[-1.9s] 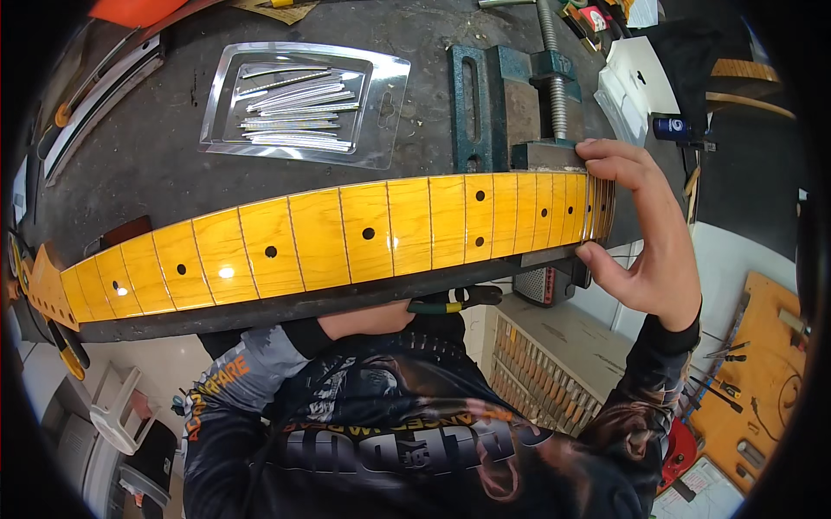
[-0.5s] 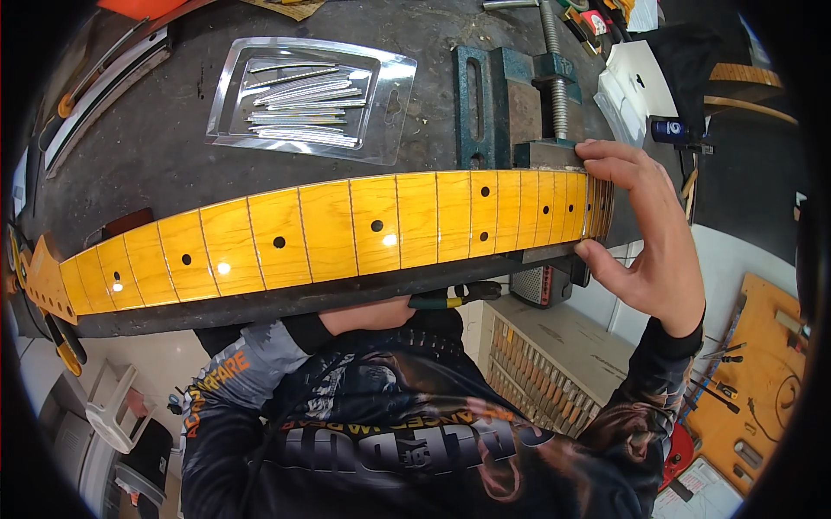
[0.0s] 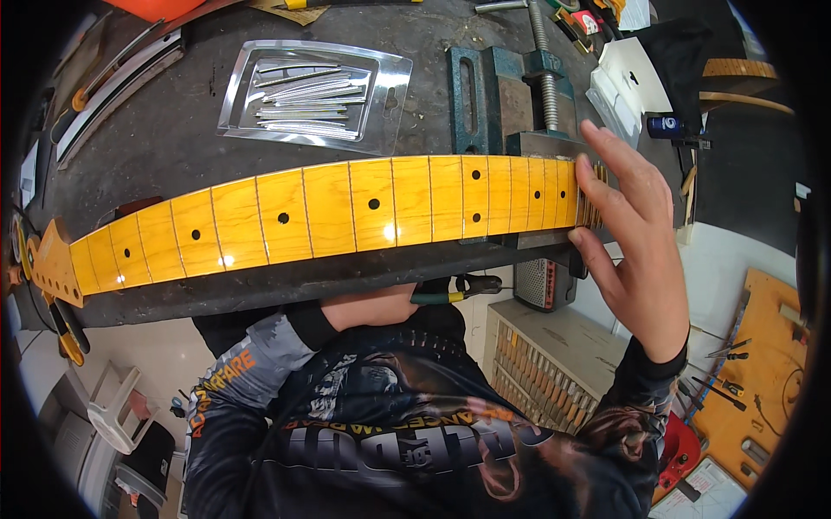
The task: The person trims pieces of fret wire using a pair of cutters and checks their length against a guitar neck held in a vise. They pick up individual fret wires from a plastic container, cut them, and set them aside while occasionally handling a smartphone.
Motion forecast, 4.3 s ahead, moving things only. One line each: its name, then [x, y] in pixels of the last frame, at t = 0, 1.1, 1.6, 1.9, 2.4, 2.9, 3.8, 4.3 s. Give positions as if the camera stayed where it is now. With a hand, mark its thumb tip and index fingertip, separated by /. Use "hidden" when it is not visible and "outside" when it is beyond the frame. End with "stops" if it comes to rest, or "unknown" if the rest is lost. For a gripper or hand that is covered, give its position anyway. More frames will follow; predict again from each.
green and yellow handled cutters: [460, 288] [378, 298] [247, 336] [217, 326] [241, 330] [281, 331] [274, 334] [271, 338]
silver fret wire piece: hidden hidden hidden hidden [310, 319] [304, 317] [289, 307] [287, 319]
left hand: [432, 297]/[421, 278] [363, 323]/[368, 275] [280, 371]/[270, 320] [248, 356]/[232, 305] [262, 356]/[225, 311] [282, 367]/[246, 311] [278, 361]/[256, 327] [274, 365]/[236, 317]
right hand: [587, 235]/[582, 179] [605, 167]/[605, 145] [340, 63]/[346, 56] [332, 49]/[341, 43] [321, 340]/[308, 319] [325, 336]/[309, 321] [306, 321]/[297, 312] [302, 338]/[291, 324]

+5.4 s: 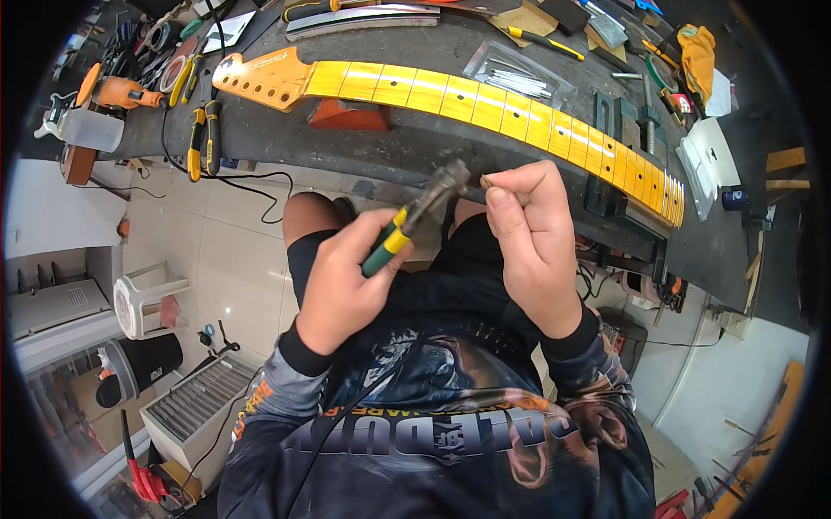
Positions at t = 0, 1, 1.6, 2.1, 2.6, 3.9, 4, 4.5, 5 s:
green and yellow handled cutters: [415, 217] [425, 234] [403, 228] [458, 267] [502, 284] [467, 307] stops
yellow and black end nippers: [204, 134] [204, 134] [204, 134] [204, 134] [204, 134] [333, 234] [347, 235] [368, 232] [370, 235]
silver fret wire piece: [483, 180] [479, 188] [483, 186] [519, 198] [527, 194] [459, 232] [455, 239] stops
left hand: [406, 242]/[401, 217] [411, 258]/[410, 207] [404, 242]/[397, 210] [442, 289]/[446, 234] [472, 319]/[487, 272] [312, 258]/[317, 221] [313, 262]/[329, 204] [322, 244]/[341, 182] [335, 242]/[346, 184]
right hand: [491, 194]/[487, 187] [483, 200]/[485, 193] [491, 198]/[481, 196] [530, 193]/[515, 199] [536, 199]/[541, 194] [468, 242]/[475, 238] [462, 248]/[469, 244] [476, 253]/[479, 248] [471, 251]/[478, 248]

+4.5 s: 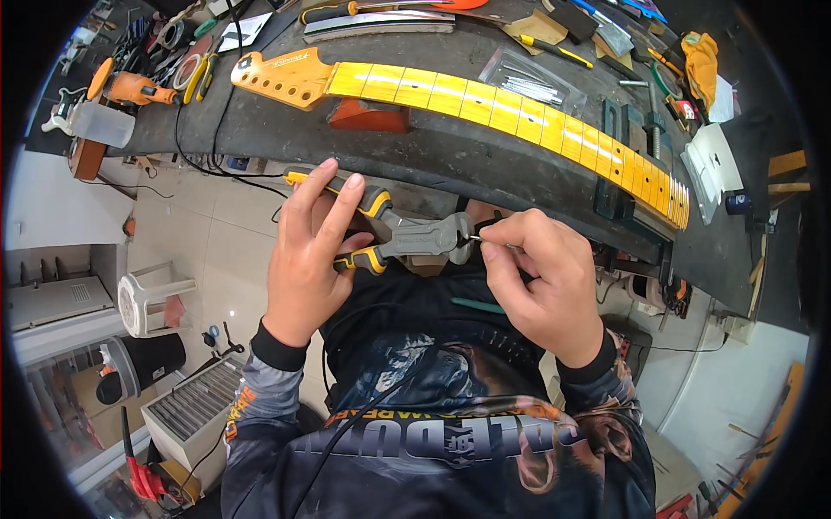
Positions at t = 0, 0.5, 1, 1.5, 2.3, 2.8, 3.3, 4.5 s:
green and yellow handled cutters: [486, 305] [486, 305] [486, 305] [486, 305] [486, 305] [486, 305] [512, 289] [469, 251]
yellow and black end nippers: [383, 231] [387, 233] [388, 234] [371, 273] [229, 200] [221, 122] stops
silver fret wire piece: [475, 239] [472, 237] [469, 237] [430, 253] hidden hidden hidden [517, 218]
left hand: [336, 243]/[360, 180] [350, 240]/[366, 182] [355, 237]/[362, 180] [341, 295]/[352, 253] [258, 207]/[262, 208] [351, 192]/[351, 182] [451, 305]/[505, 249] [438, 285]/[457, 220]
right hand: [493, 250]/[496, 245] [487, 249]/[495, 245] [483, 244]/[488, 238] [441, 257]/[447, 252] [476, 259]/[480, 251] [556, 270]/[559, 270] [564, 282]/[566, 283] [521, 232]/[520, 224]

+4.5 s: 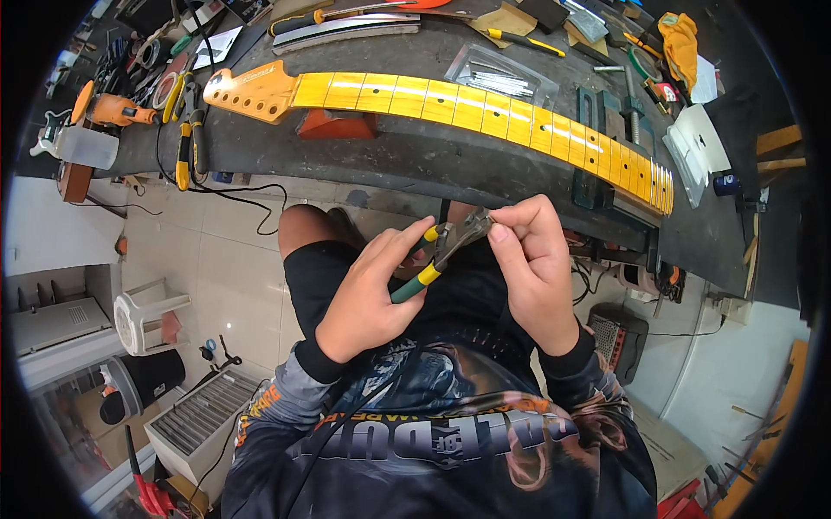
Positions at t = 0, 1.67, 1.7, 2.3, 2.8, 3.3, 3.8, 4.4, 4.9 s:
green and yellow handled cutters: [441, 253] [429, 251] [429, 251] [429, 248] [427, 250] [418, 242] [429, 248] [402, 234] [429, 247]
silver fret wire piece: [490, 217] [473, 211] stops
left hand: [417, 288]/[432, 222] [423, 283]/[420, 225] [423, 283]/[420, 227] [422, 279]/[419, 222] [424, 279]/[421, 226] [418, 268]/[413, 221] [421, 277]/[421, 219] [406, 258]/[400, 248] [420, 278]/[420, 220]
right hand: [494, 230]/[493, 222] [480, 223]/[478, 218] stops

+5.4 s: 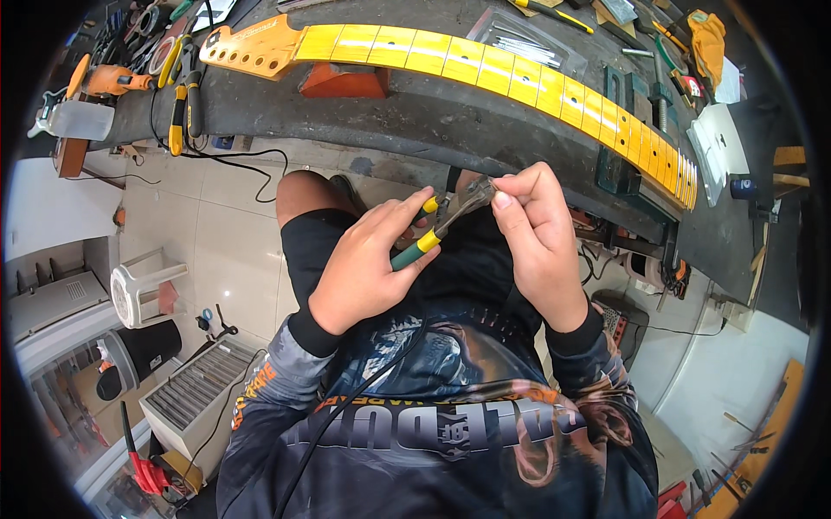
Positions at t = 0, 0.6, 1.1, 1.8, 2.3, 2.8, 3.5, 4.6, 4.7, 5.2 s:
green and yellow handled cutters: [441, 221] [440, 222] [441, 223] [387, 171] [435, 205] [441, 211] [458, 224] [441, 215] [434, 208] [452, 221]
silver fret wire piece: [492, 183] [492, 183] [492, 184] [487, 192] [515, 183] [519, 191] [517, 190] [515, 188] stops
left hand: [431, 251]/[433, 191] [433, 252]/[435, 196] [432, 252]/[439, 190] [413, 210]/[420, 181] [428, 229]/[434, 178] [432, 236]/[440, 190] [431, 255]/[448, 190] [435, 246]/[431, 220] [432, 236]/[428, 209] [437, 252]/[445, 188]
right hand: [498, 195]/[495, 193] [496, 196]/[493, 193] [496, 195]/[494, 195] [493, 200]/[484, 202] [517, 196]/[506, 196] [520, 204]/[514, 203] [518, 203]/[517, 196] [515, 202]/[514, 200] stops

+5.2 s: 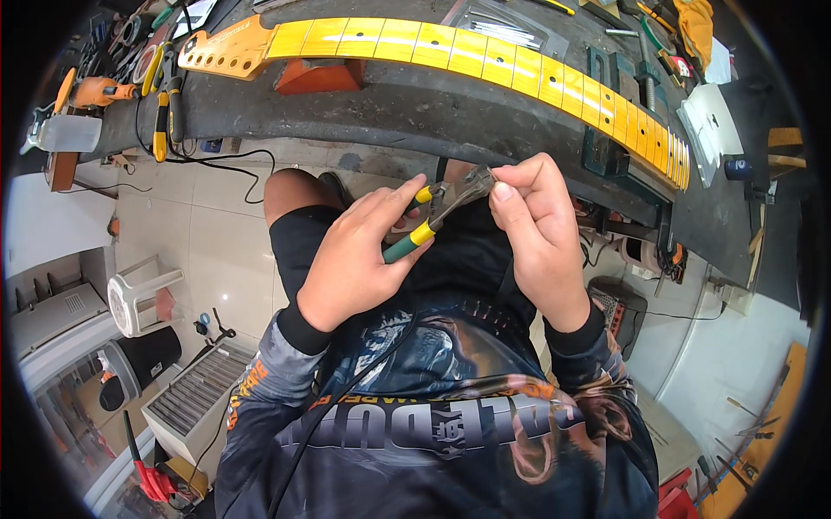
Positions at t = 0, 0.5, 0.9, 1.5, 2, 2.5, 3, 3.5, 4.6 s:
green and yellow handled cutters: [436, 211] [420, 205] [435, 151] [494, 118] [548, 188] [533, 264] stops
silver fret wire piece: [492, 173] [488, 174] [489, 187] [558, 229] [683, 178] [666, 162] stops
left hand: [422, 244]/[426, 178] [417, 223]/[406, 215] [481, 218]/[468, 177] [564, 230]/[548, 169] [560, 250]/[578, 206] [509, 262]/[532, 237] [501, 264]/[517, 244] [499, 264]/[516, 247] [503, 261]/[513, 238]
right hand: [498, 188]/[492, 185] [492, 188]/[488, 186] [499, 195]/[493, 194] [536, 279]/[575, 185] [674, 214]/[694, 150] [668, 196]/[673, 134] stops

